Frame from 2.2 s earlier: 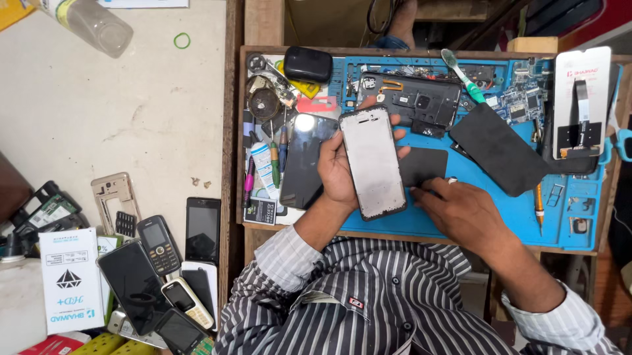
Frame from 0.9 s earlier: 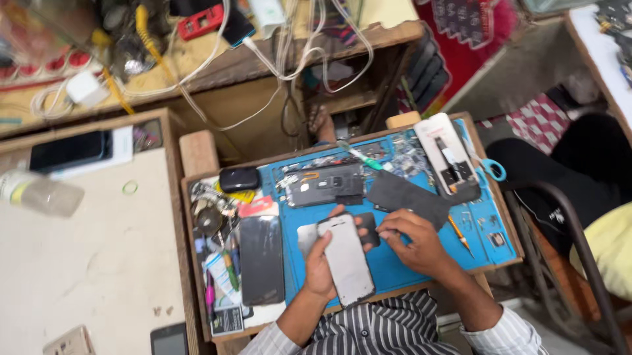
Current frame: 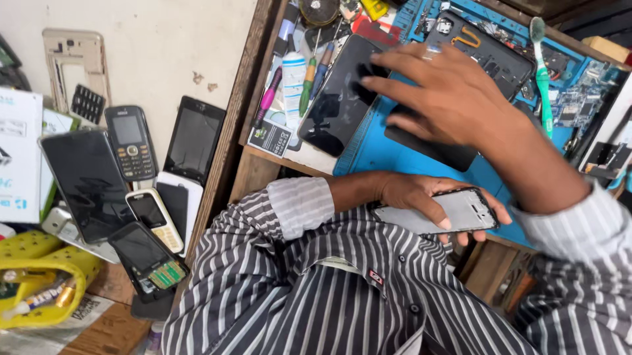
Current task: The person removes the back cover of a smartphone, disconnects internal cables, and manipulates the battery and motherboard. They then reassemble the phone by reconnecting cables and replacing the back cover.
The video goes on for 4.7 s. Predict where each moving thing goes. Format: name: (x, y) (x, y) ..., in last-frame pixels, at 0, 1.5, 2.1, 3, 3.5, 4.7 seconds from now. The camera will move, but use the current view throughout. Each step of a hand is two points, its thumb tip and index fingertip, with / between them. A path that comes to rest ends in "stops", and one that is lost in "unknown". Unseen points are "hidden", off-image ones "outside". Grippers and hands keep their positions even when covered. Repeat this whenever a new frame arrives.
phone frame with white panel: (436, 212) (431, 218) (435, 212) (458, 198) (452, 168) (453, 161)
black smartphone in a case: (342, 96) (351, 93) (346, 101) outside outside outside
left hand: (446, 230)/(500, 218) (448, 241)/(497, 228) (453, 224)/(504, 211) (464, 203)/(507, 178) (459, 154)/(498, 123) (458, 131)/(487, 102)
right hand: (397, 122)/(377, 85) (357, 167)/(340, 134) (353, 136)/(375, 53) outside outside outside

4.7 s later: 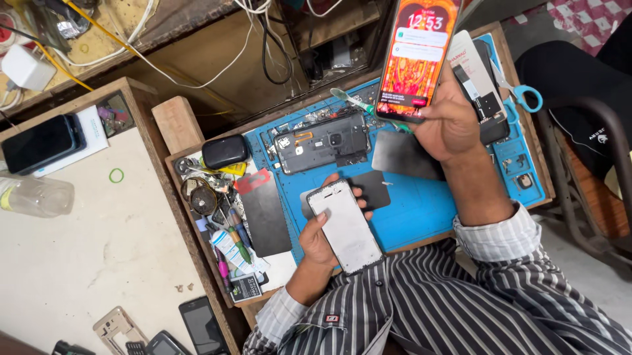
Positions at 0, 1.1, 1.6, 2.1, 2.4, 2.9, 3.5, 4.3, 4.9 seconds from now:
black smartphone in a case: (419, 54) (443, 46) outside outside outside outside outside hidden hidden
left hand: (324, 214)/(337, 174) (327, 211)/(338, 172) (328, 207)/(338, 167) (329, 205)/(339, 166) (332, 207)/(342, 167) (332, 208)/(341, 169) (329, 206)/(337, 168) (316, 203)/(325, 166) (325, 195)/(342, 162)
right hand: (425, 113)/(421, 44) (442, 107)/(450, 31) outside outside outside outside outside outside outside

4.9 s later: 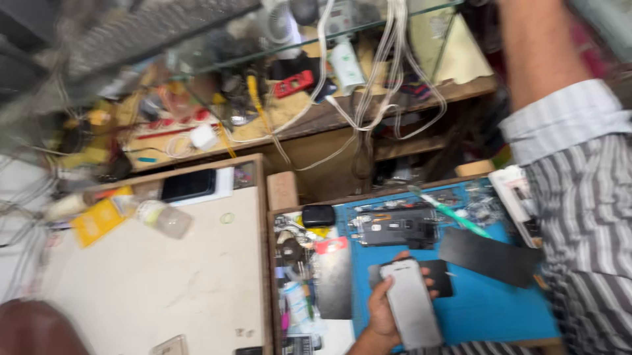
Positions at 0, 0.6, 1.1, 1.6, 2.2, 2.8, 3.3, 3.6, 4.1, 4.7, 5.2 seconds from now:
phone frame with white panel: (411, 303) (399, 302) (395, 302) (371, 284) (389, 291) (396, 292) (393, 290) (393, 296) (408, 300) (415, 291) (405, 289)
small metal scraper blade: (449, 273) (449, 273) (449, 273) (449, 273) (448, 270) (447, 267) (447, 271) hidden hidden hidden (389, 258)
left hand: (389, 276)/(407, 252) (368, 270)/(395, 252) (359, 268)/(387, 247) (337, 271)/(355, 246) (357, 275)/(377, 252) (361, 274)/(380, 250) (361, 273)/(380, 249) (363, 279)/(387, 258) (376, 277)/(402, 263) (378, 269)/(407, 257) (367, 272)/(399, 254)
right hand: (438, 9)/(435, 13) (523, 85)/(527, 74) (532, 218)/(539, 205) (475, 281)/(469, 273) (445, 278)/(448, 271) (458, 280)/(450, 270) (452, 281)/(448, 273) (455, 283)/(445, 279) (457, 274)/(452, 262) (466, 260)/(462, 260) (399, 256)/(396, 254)

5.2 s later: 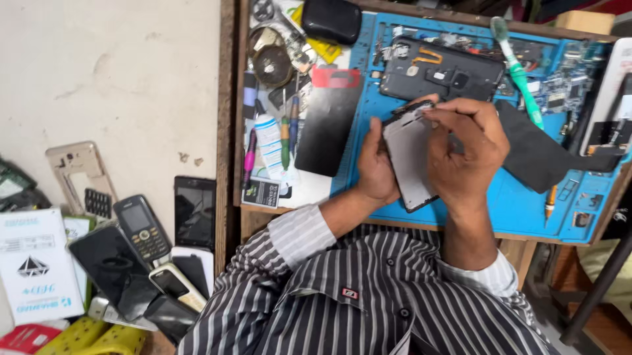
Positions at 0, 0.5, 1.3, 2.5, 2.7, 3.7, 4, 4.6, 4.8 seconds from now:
phone frame with white panel: (412, 155) (409, 154) (414, 154) (414, 140) (415, 148) (409, 161) (400, 160) stops
small metal scraper blade: (422, 113) (427, 112) (439, 113) hidden hidden hidden hidden (422, 117) (421, 117)
left hand: (372, 116)/(427, 106) (370, 115)/(428, 103) (376, 118)/(426, 108) (379, 117)/(435, 107) (384, 111)/(433, 114) (405, 97)/(441, 112) (400, 110)/(426, 119) stops
right hand: (436, 115)/(435, 112) (431, 109)/(438, 106) (444, 107)/(451, 112) (401, 135)/(407, 134) (403, 128)/(409, 128) (433, 109)/(442, 107) (435, 120)/(441, 121) (426, 121)/(434, 123) (423, 121)/(433, 125)

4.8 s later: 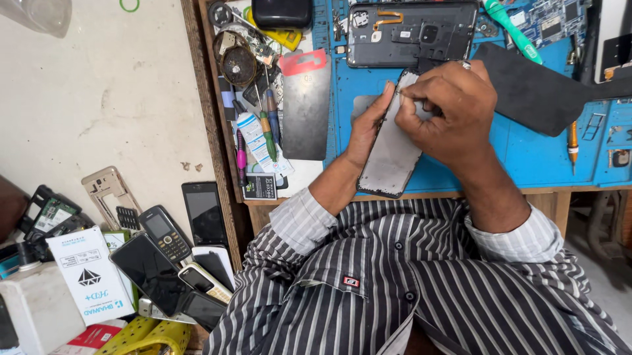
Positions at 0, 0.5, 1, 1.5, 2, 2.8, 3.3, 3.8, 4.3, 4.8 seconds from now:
phone frame with white panel: (393, 138) (393, 139) (398, 138) (399, 140) (406, 124) (397, 122) (386, 127) (384, 128) (371, 129) (377, 136)
small metal scraper blade: (400, 93) (402, 90) (414, 76) (416, 81) (389, 125) (356, 180) (406, 161) (457, 141) hidden hidden
left hand: (385, 86)/(418, 97) (386, 90)/(417, 99) (387, 89)/(426, 99) (391, 92)/(425, 102) (383, 87)/(427, 93) (372, 88)/(424, 86) (355, 79)/(415, 78) (356, 77)/(415, 75) (342, 80)/(404, 77) (358, 82)/(418, 79)
right hand: (403, 96)/(413, 99) (406, 94)/(411, 97) (418, 76)/(424, 76) (417, 83)/(426, 84) (378, 157)/(381, 160) (364, 189)/(363, 188) (432, 143)/(437, 141) (464, 140)/(470, 138) (463, 152)/(464, 145) (460, 155)/(472, 150)

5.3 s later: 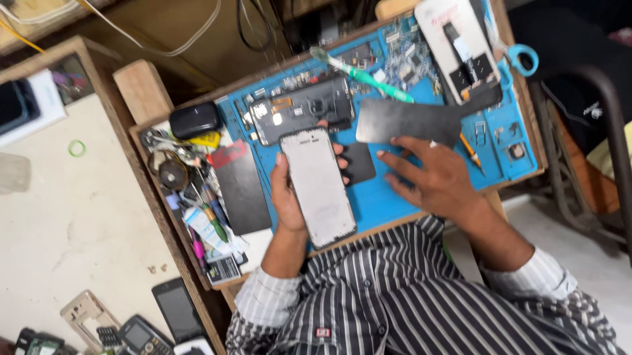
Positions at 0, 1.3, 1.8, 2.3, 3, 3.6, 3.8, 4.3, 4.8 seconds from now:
phone frame with white panel: (318, 187) (355, 121) (376, 101) (339, 137) (280, 125) (272, 131) (277, 124) (295, 126) (280, 127)
left hand: (278, 152)/(321, 123) (352, 179)/(291, 127) (309, 172)/(329, 111) (293, 142)/(370, 132) (245, 146)/(305, 101) (239, 151)/(296, 104) (249, 147)/(294, 99) (265, 141)/(308, 110) (252, 140)/(297, 108)
right hand: (391, 177)/(382, 154) (391, 109)/(387, 80) (407, 78)/(404, 15) (359, 115)/(333, 57) (344, 108)/(332, 81) (376, 152)/(368, 129) (371, 150)/(368, 136) (319, 199)/(299, 145) (335, 130)/(345, 104)

